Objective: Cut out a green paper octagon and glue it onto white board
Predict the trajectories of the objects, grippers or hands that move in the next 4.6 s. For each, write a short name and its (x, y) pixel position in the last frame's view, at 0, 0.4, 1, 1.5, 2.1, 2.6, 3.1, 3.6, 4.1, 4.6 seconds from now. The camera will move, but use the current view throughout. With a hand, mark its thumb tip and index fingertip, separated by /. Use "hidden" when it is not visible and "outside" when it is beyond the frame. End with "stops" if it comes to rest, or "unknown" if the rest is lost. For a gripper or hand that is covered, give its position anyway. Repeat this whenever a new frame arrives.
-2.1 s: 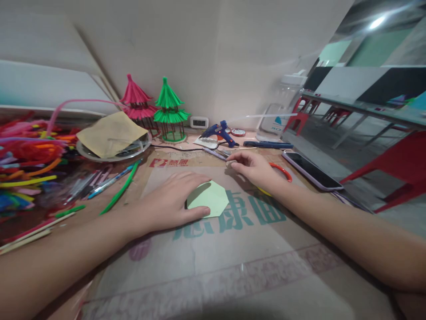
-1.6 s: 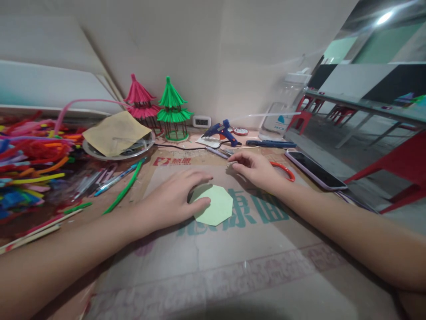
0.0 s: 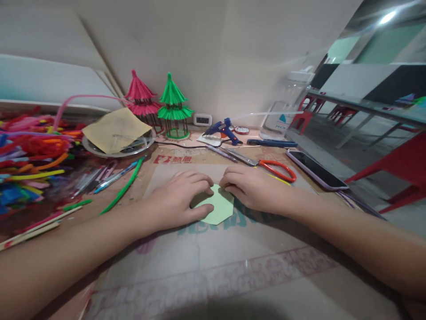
left hand: (212, 207)/(211, 199) (212, 207)/(211, 199) (212, 207)/(211, 198) (212, 207)/(211, 199) (212, 207)/(215, 200) (212, 206)/(215, 199) (208, 210)/(214, 201) (209, 210)/(215, 201) (209, 210)/(214, 203) (212, 213)/(218, 184)
right hand: (225, 185)/(219, 192) (225, 179)/(219, 185) (225, 183)/(218, 187) (224, 185)/(219, 190) (232, 194)/(225, 203) (237, 186)/(230, 194) (233, 207)/(227, 218) (238, 208)/(231, 217) (224, 220)/(220, 225) (233, 178)/(223, 182)

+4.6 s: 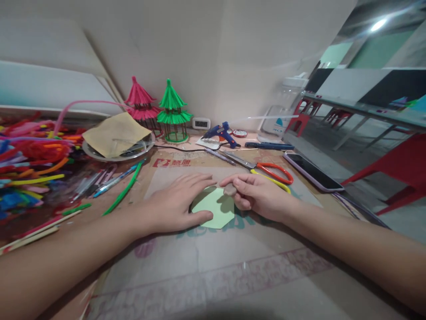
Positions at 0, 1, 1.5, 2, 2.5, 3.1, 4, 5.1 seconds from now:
left hand: (212, 216)/(217, 187) (213, 222)/(221, 194) (213, 223)/(221, 193) (215, 215)/(218, 185) (212, 212)/(217, 188) (211, 209)/(215, 188) (211, 200)/(214, 179) (204, 191)/(207, 193)
right hand: (231, 181)/(222, 186) (226, 197)/(219, 193) (231, 220)/(227, 218) (238, 188)/(231, 185) (232, 187)/(229, 191) (232, 196)/(222, 191) (235, 208)/(228, 209) (236, 187)/(225, 179)

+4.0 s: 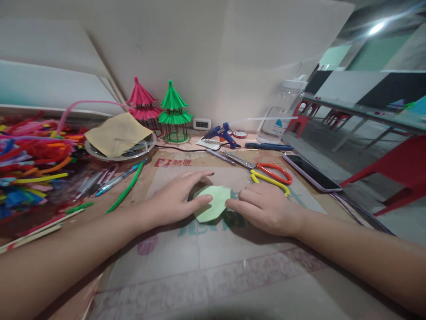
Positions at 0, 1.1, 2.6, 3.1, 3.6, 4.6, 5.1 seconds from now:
green paper octagon: (212, 203) (212, 203) (212, 200) (194, 167) (182, 159) (140, 105) (186, 171)
left hand: (212, 198)/(214, 178) (205, 190)/(208, 192) (208, 195)/(209, 194) (187, 159)/(188, 156) (184, 154)/(182, 158) (116, 73)/(122, 87) (165, 142)/(148, 164)
right hand: (235, 207)/(228, 208) (236, 186)/(225, 178) (232, 188)/(226, 188) (237, 176)/(235, 176) (211, 193)/(217, 199) (112, 172)/(108, 180) (183, 183)/(196, 194)

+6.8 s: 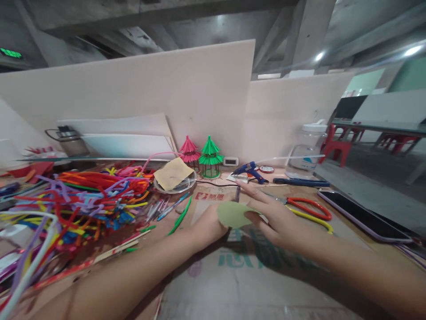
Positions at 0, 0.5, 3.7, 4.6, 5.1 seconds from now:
green paper octagon: (236, 214) (238, 217) (343, 189) (423, 173) (398, 178)
white board: hidden hidden (232, 194) (251, 222) (356, 293)
left hand: (245, 213)/(246, 208) (237, 221)/(243, 212) outside (298, 309)/(297, 234) (224, 221)/(225, 214)
right hand: (250, 214)/(239, 214) (252, 217)/(237, 214) (341, 195)/(316, 199) (404, 187)/(391, 188) unknown

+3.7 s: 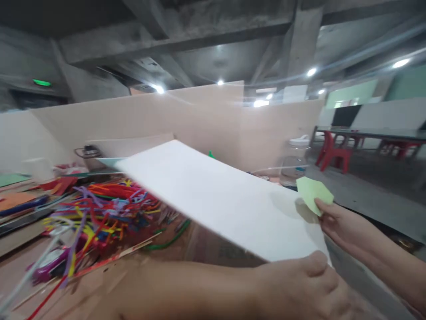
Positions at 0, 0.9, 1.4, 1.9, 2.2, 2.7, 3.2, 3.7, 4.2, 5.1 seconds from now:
green paper octagon: (313, 194) (371, 180) (358, 184) (348, 188) (253, 247) (244, 242) (243, 245) (243, 246) (243, 244) (246, 250)
white board: (230, 200) (249, 223) (320, 271) (327, 283) (323, 281) (286, 263) stops
blue hot glue gun: (248, 179) (248, 179) (248, 179) (248, 179) (248, 179) (248, 179) (248, 179) (248, 179) (248, 179) (251, 169)
left hand: (346, 309)/(335, 297) (273, 278)/(275, 227) (223, 223)/(225, 218) (235, 230)/(233, 225) (232, 217)/(232, 221) (239, 244)/(236, 220) (236, 241)/(236, 225) (239, 250)/(239, 228) (238, 249)/(241, 227) (229, 241)/(238, 252)
right hand: (311, 198)/(296, 202) (361, 191)/(351, 192) unknown

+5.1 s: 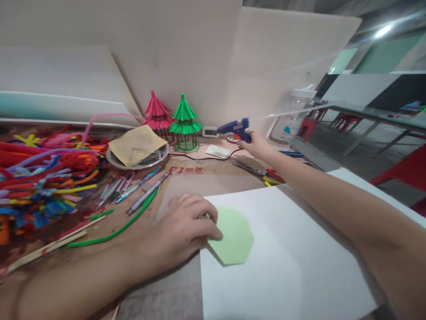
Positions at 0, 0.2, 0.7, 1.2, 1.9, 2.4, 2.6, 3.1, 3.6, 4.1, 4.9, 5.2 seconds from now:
blue hot glue gun: (236, 128) (269, 123) (267, 161) (264, 200) (263, 202) (263, 202) (262, 201) (265, 203) (263, 201) (263, 205) (265, 202) (266, 205)
left hand: (206, 226)/(218, 240) (202, 234)/(220, 241) (208, 240)/(218, 242) stops
right hand: (235, 142)/(238, 139) (258, 132)/(258, 139) unknown

